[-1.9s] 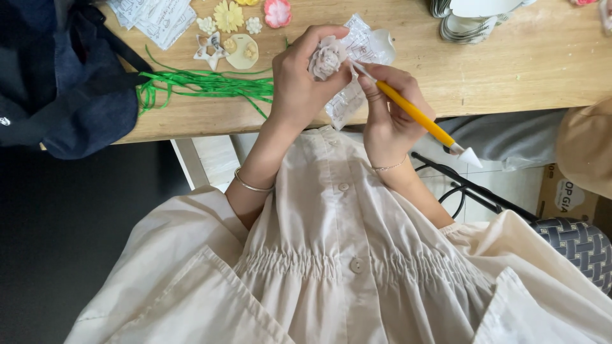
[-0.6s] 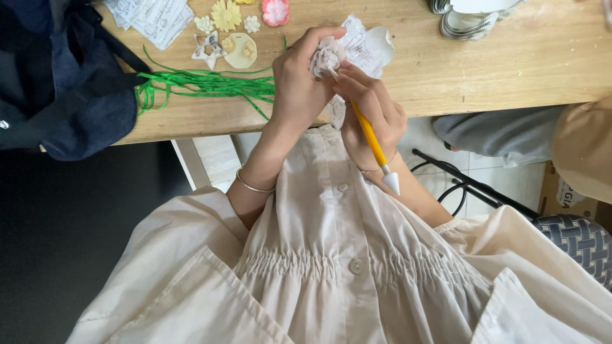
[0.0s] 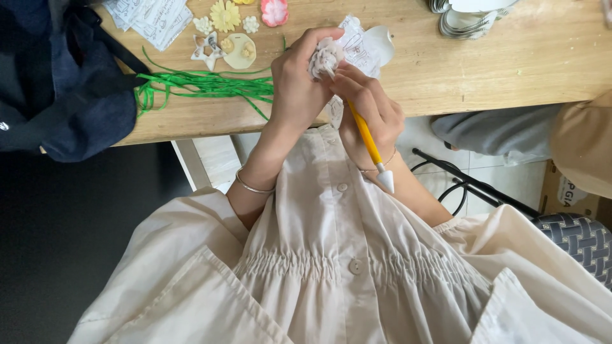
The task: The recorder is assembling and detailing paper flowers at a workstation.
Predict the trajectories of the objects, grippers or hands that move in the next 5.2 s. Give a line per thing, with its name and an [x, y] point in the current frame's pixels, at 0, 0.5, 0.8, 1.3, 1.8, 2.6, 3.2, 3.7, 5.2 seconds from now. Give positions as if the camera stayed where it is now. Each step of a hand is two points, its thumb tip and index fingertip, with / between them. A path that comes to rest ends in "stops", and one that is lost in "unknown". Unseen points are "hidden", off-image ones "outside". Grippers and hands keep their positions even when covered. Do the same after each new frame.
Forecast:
yellow sculpting tool with white tips: [365, 133] [375, 127] [392, 129] [393, 114] [387, 112] [382, 110] [374, 118] [379, 135] [398, 127]
printed clear plastic wrapper: [356, 55] [357, 56] [349, 75] [341, 96] [340, 100] [339, 103] [340, 100] [361, 55] [361, 56]
left hand: [341, 63]/[337, 31] [345, 67]/[340, 32] [346, 63]/[336, 31] [346, 72]/[339, 40] [347, 74]/[342, 43] [346, 75]/[338, 46] [348, 76]/[341, 43] [351, 73]/[346, 34] [349, 64]/[341, 29]
right hand: [350, 88]/[339, 79] [350, 86]/[345, 80] [351, 80]/[356, 79] [352, 79]/[352, 74] [345, 77]/[348, 75] [346, 81]/[346, 76] [354, 86]/[348, 76] [363, 84]/[355, 77] [359, 77]/[365, 78]

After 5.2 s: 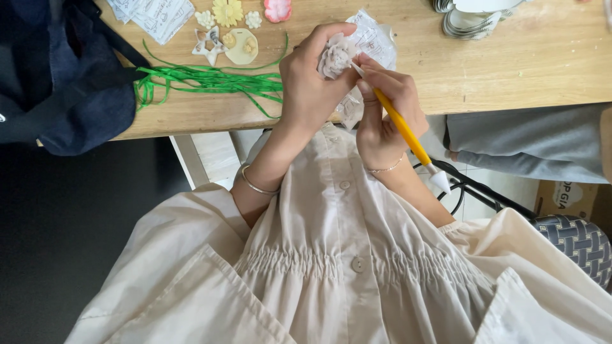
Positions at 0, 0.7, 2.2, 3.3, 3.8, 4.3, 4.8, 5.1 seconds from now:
yellow sculpting tool with white tips: [402, 126] [390, 129] stops

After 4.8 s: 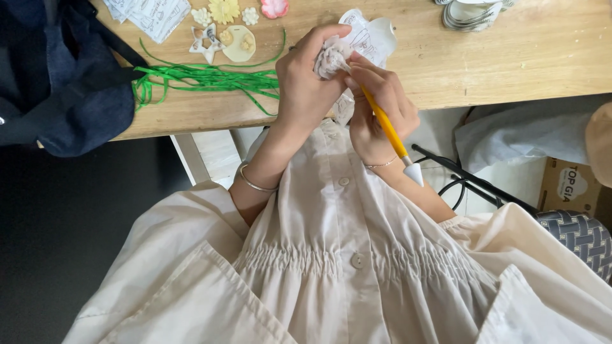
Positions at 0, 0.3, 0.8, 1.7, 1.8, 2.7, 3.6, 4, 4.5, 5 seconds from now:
white paper flower: [333, 57] [333, 57] [329, 54] hidden hidden hidden [269, 42] [302, 50] [306, 51] [308, 51]
yellow sculpting tool with white tips: [385, 124] [387, 123] [390, 117] [382, 52] [382, 50] [367, 62] [375, 54] [400, 65] [371, 83] [367, 80]
printed clear plastic wrapper: [361, 48] [360, 47] [357, 47] [277, 99] [275, 90] [281, 96] [287, 98] [308, 102] stops
white paper box with petal flaps: [379, 37] [379, 37] [379, 37] [353, 52] [356, 48] [363, 46] [345, 52] [365, 41] stops
left hand: [346, 66]/[343, 28] [345, 64]/[344, 25] [344, 61]/[338, 24] [293, 68]/[276, 50] [290, 60]/[276, 25] [298, 66]/[291, 41] [287, 64]/[260, 16] [312, 74]/[302, 21] [315, 74]/[305, 16] [319, 75]/[308, 19]
right hand: [355, 75]/[356, 71] [355, 75]/[356, 70] [350, 75]/[354, 72] [345, 59]/[348, 57] [343, 58]/[347, 56] [337, 70]/[337, 64] [348, 45]/[344, 34] [352, 57]/[346, 43] [331, 68]/[330, 59] [332, 69]/[333, 59]

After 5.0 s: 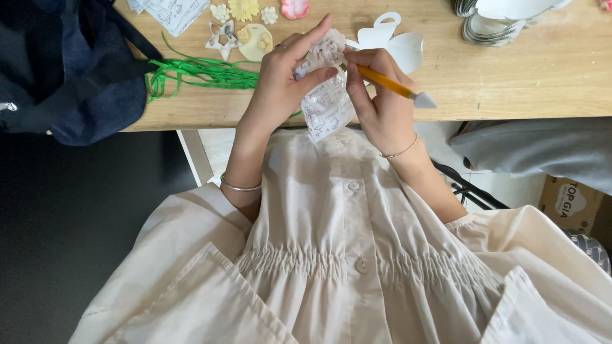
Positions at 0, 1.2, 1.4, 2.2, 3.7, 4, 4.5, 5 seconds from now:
white paper flower: [327, 50] [336, 56] [339, 55] [338, 57] [342, 55] [345, 59] stops
yellow sculpting tool with white tips: [385, 82] [415, 71] [406, 77] [410, 79] [458, 53] [414, 88] stops
printed clear plastic wrapper: [325, 103] [342, 108] [341, 107] [342, 106] [356, 109] [354, 113] stops
left hand: [336, 74]/[330, 17] [354, 77]/[345, 32] [354, 74]/[345, 29] [347, 70]/[339, 23] [361, 67]/[345, 25] [364, 74]/[353, 33] [362, 75]/[354, 31] [362, 72]/[353, 26]
right hand: [351, 69]/[353, 59] [360, 64]/[364, 59] [355, 67]/[361, 63] [357, 68]/[360, 68] [386, 54]/[395, 43] [366, 66]/[370, 58] [368, 68]/[373, 65] [369, 66]/[374, 66]

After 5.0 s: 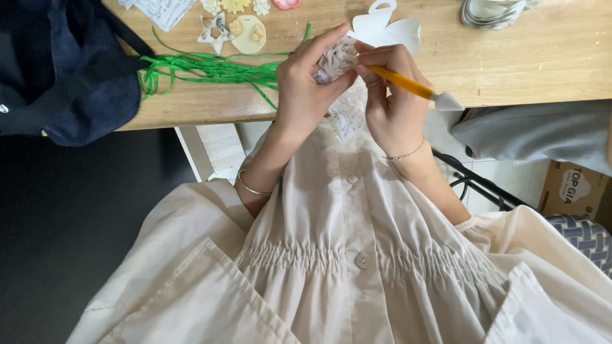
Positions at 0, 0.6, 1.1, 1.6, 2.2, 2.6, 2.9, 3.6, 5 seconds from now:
left hand: [355, 69]/[343, 22] [357, 78]/[350, 35] stops
right hand: [361, 63]/[365, 63] [374, 72]/[367, 65] [367, 66]/[370, 66] stops

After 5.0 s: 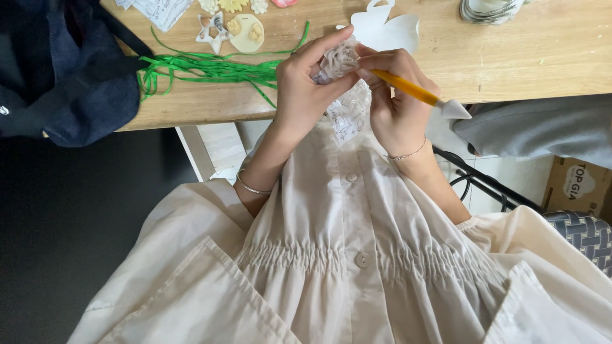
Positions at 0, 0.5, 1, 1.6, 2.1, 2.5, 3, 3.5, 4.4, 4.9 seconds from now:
white paper flower: [339, 59] [342, 56] [346, 53] [346, 55] [346, 56] [344, 56] [350, 54] [350, 52] [347, 55] [347, 58]
yellow sculpting tool with white tips: [407, 88] [405, 96] [392, 123] [391, 116] [398, 113] [401, 111] [439, 100] [473, 82] [424, 100] [432, 96]
printed clear plastic wrapper: [348, 112] [346, 114] [346, 113] [346, 113] [347, 114] [346, 118] [352, 116] [365, 106] [358, 112] [358, 114]
left hand: [357, 73]/[349, 28] [359, 67]/[347, 22] [359, 66]/[347, 17] [359, 67]/[348, 19] [359, 67]/[349, 21] [359, 69]/[347, 20] [367, 65]/[352, 18] [372, 67]/[358, 16] [366, 69]/[355, 20] [365, 73]/[354, 25]
right hand: [364, 66]/[365, 63] [361, 63]/[366, 62] [359, 67]/[366, 64] [360, 69]/[363, 63] [362, 67]/[366, 61] [362, 68]/[366, 63] [376, 64]/[382, 61] [392, 55]/[406, 49] [369, 61]/[377, 62] [375, 64]/[378, 67]

